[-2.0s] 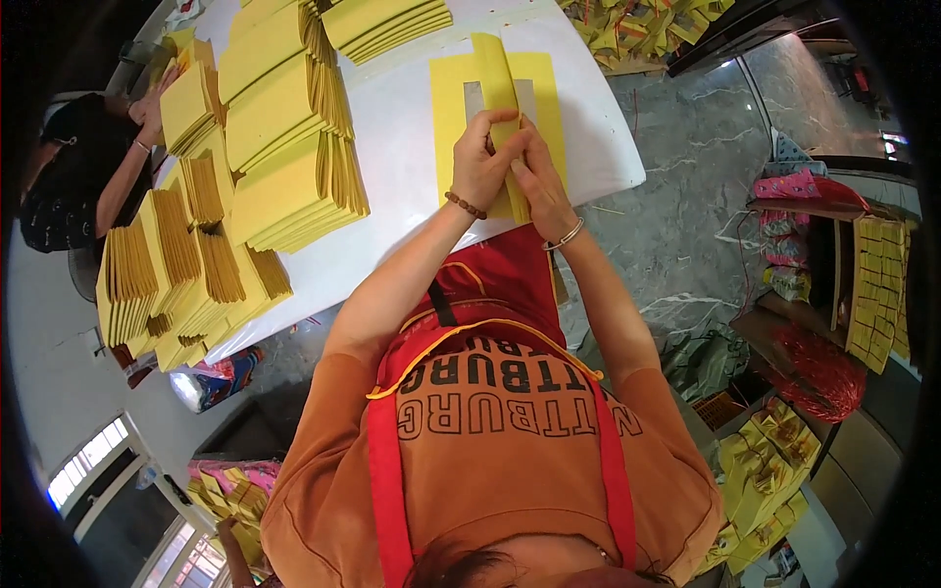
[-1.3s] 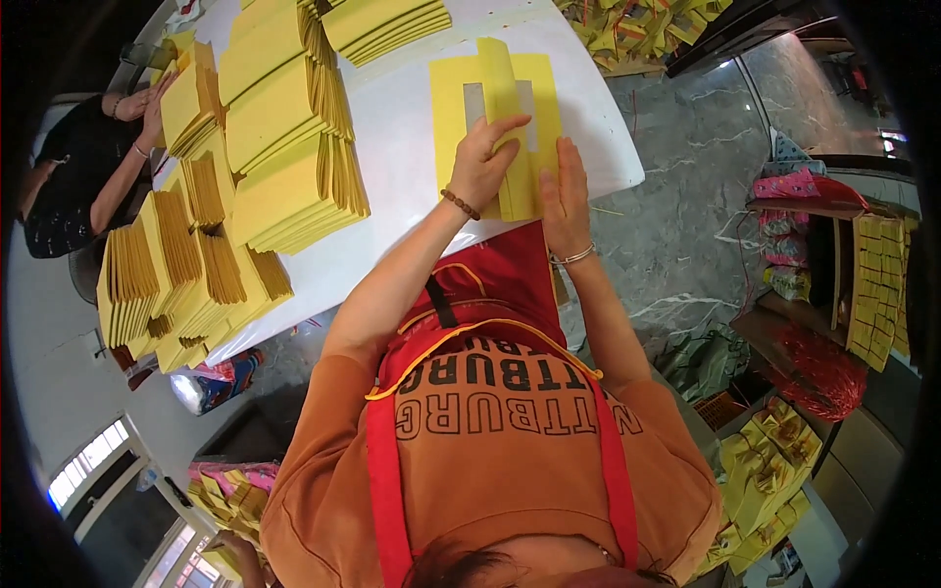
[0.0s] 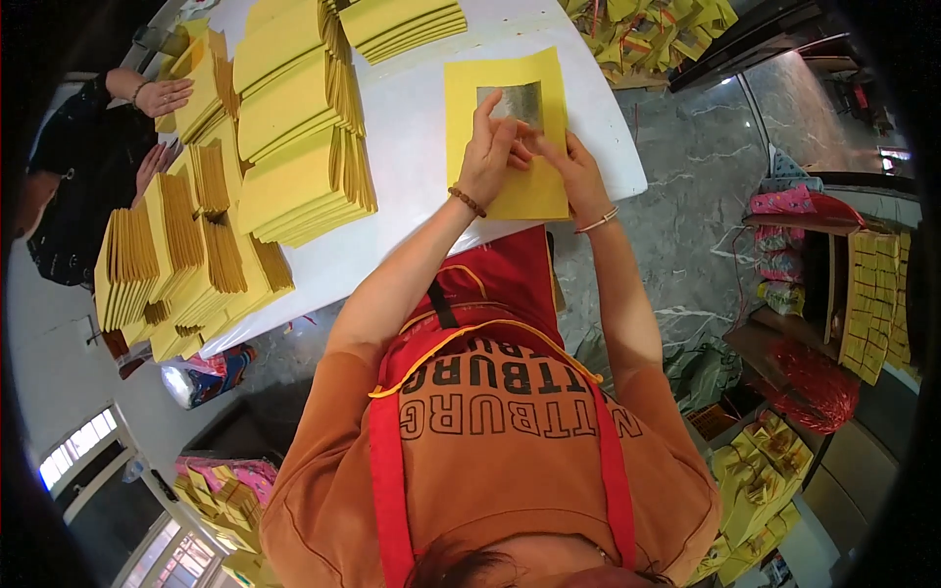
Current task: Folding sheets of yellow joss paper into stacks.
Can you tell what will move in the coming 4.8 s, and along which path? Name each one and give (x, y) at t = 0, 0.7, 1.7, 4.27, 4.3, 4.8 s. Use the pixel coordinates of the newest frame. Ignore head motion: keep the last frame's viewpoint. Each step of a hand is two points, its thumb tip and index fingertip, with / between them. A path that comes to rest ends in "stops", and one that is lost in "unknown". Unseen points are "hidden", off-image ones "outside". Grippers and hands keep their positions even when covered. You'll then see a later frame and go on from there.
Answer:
bunch of yellow joss paper sheets: (509, 132) (515, 164) (511, 147) outside (400, 2) (402, 8)
left hand: (513, 125)/(494, 94) (470, 191)/(486, 174) (467, 154)/(450, 133) (395, 13)/outside (394, 18)/outside (417, 43)/(419, 13)
right hand: (555, 138)/(538, 131) (577, 180)/(566, 154) (562, 161)/(578, 144) (585, 163)/(574, 135) (584, 164)/(572, 135) (584, 164)/(569, 140)

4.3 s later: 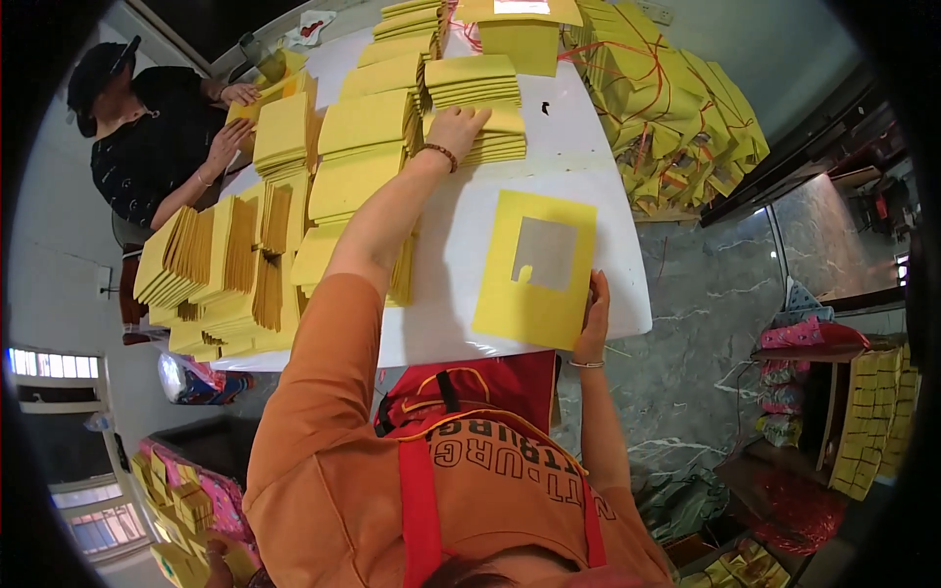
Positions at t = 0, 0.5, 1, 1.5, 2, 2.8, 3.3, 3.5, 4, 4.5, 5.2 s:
bunch of yellow joss paper sheets: (537, 269) (537, 269) (537, 269) (537, 269) (551, 256) (556, 263) (555, 265) (560, 266) (561, 266) (562, 266) (549, 259)
left hand: (469, 128)/(485, 112) (483, 156)/(490, 128) (470, 155)/(496, 126) (554, 209)/(561, 202) (566, 257)/(565, 258) (556, 256)/(555, 258) (555, 250)/(556, 253) (560, 252)/(562, 253) (560, 255)/(563, 256) (556, 255)/(556, 254) (569, 268)/(559, 232)
right hand: (601, 301)/(597, 271) (600, 301)/(593, 276) (586, 310)/(602, 288) (578, 310)/(595, 291) (551, 314)/(574, 285) (561, 302)/(584, 275) (569, 272)/(564, 254) (575, 276)/(565, 257) (552, 295)/(565, 263) (537, 305)/(565, 259) (520, 315)/(571, 260)

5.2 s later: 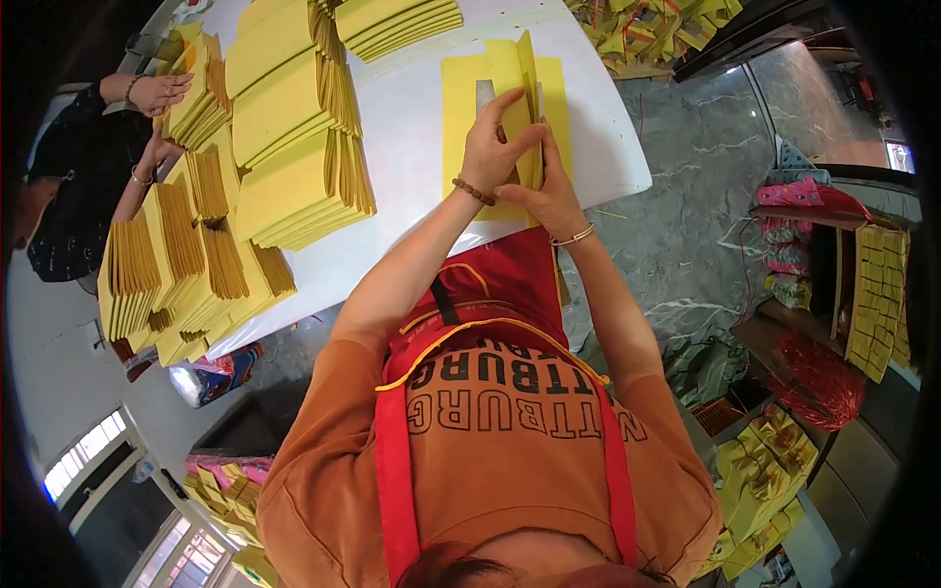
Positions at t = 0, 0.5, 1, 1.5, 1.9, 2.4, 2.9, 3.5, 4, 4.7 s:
left hand: (540, 129)/(519, 93) (519, 119)/(508, 86) (536, 130)/(517, 95) (529, 129)/(522, 99) (537, 130)/(524, 99) (529, 125)/(524, 116) (531, 135)/(525, 108) (541, 135)/(533, 119) (540, 132)/(528, 116) (530, 128)/(523, 122)
right hand: (496, 193)/(540, 121) (496, 194)/(539, 121) (500, 193)/(542, 123) (499, 196)/(542, 123) (501, 193)/(544, 123) (504, 190)/(542, 121) (501, 189)/(540, 120) (498, 195)/(539, 122) (503, 191)/(544, 122) (516, 172)/(547, 120)

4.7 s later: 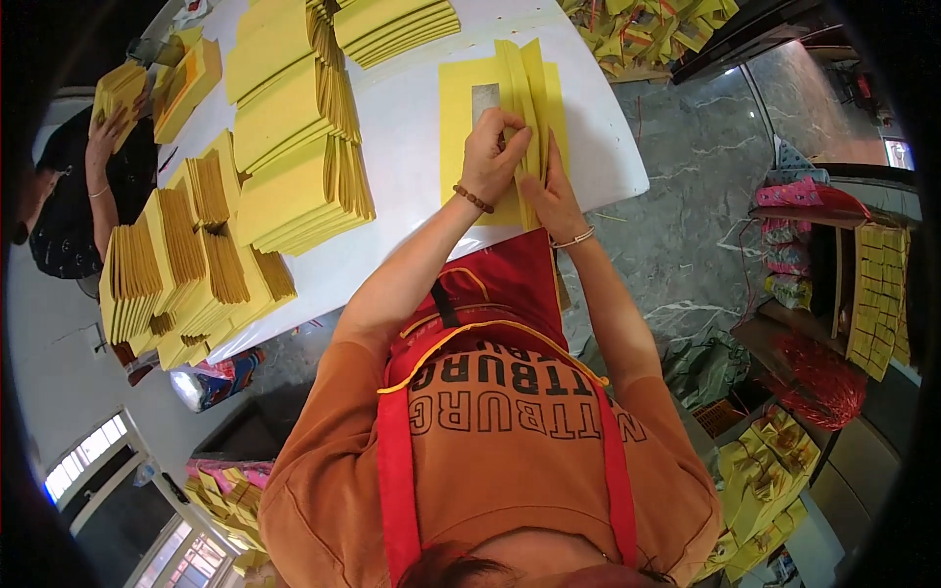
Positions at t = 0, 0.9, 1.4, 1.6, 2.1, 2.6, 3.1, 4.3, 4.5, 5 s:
left hand: (527, 133)/(520, 127) (537, 134)/(524, 118) (514, 128)/(514, 124) (515, 130)/(514, 119) (538, 133)/(526, 109) (531, 132)/(524, 112) (509, 129)/(508, 126) (515, 122)/(511, 99) (517, 135)/(525, 112) (524, 142)/(528, 118)
right hand: (513, 176)/(544, 125) (515, 177)/(541, 128) (544, 159)/(536, 132) (533, 161)/(532, 128) (513, 174)/(540, 127) (518, 173)/(538, 127) (541, 158)/(534, 130) (519, 173)/(537, 130) (540, 170)/(568, 134) (537, 181)/(560, 143)

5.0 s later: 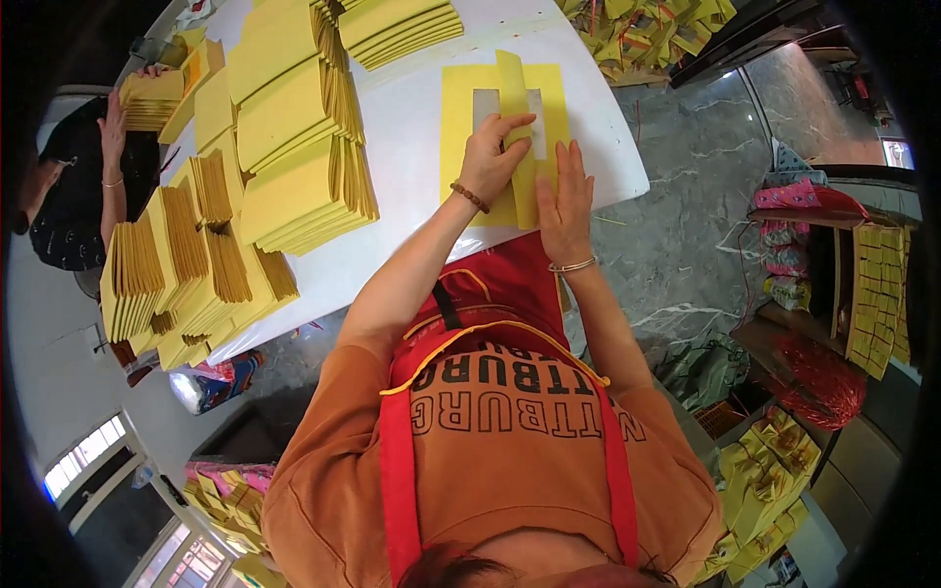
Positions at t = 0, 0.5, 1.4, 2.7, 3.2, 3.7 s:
bunch of yellow joss paper sheets: (516, 135) (520, 135) (524, 135) (511, 146) (519, 155) (526, 141)
left hand: (526, 144)/(531, 120) (538, 133)/(531, 122) (534, 131)/(531, 125) (483, 105)/(447, 47) (450, 140)/(435, 110) (450, 134)/(441, 110)
right hand: (539, 182)/(561, 145) (529, 197)/(549, 152) (544, 188)/(557, 151) (577, 155)/(551, 125) (600, 207)/(613, 159) (598, 168)/(598, 149)

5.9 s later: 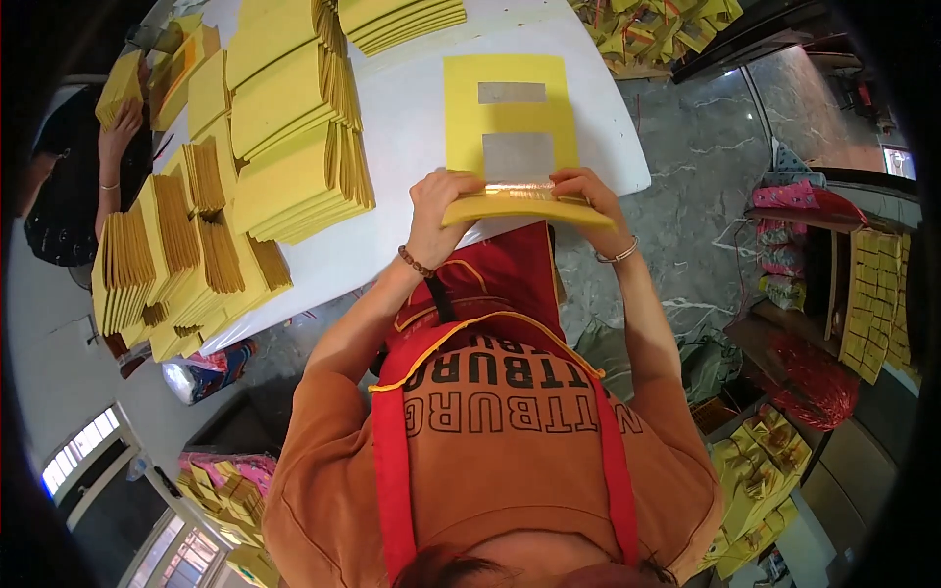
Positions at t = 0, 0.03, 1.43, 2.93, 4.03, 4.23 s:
bunch of yellow joss paper sheets: (520, 176) (520, 177) (513, 147) outside stops
left hand: (480, 212)/(477, 177) (480, 214)/(480, 183) (468, 162)/(442, 129) (493, 143)/(495, 112) (528, 164)/(527, 137) (522, 165)/(525, 139)
right hand: (556, 213)/(558, 181) (555, 214)/(555, 185) (558, 163)/(562, 147) (506, 179)/(520, 140) (545, 156)/(544, 124) (560, 152)/(557, 120)

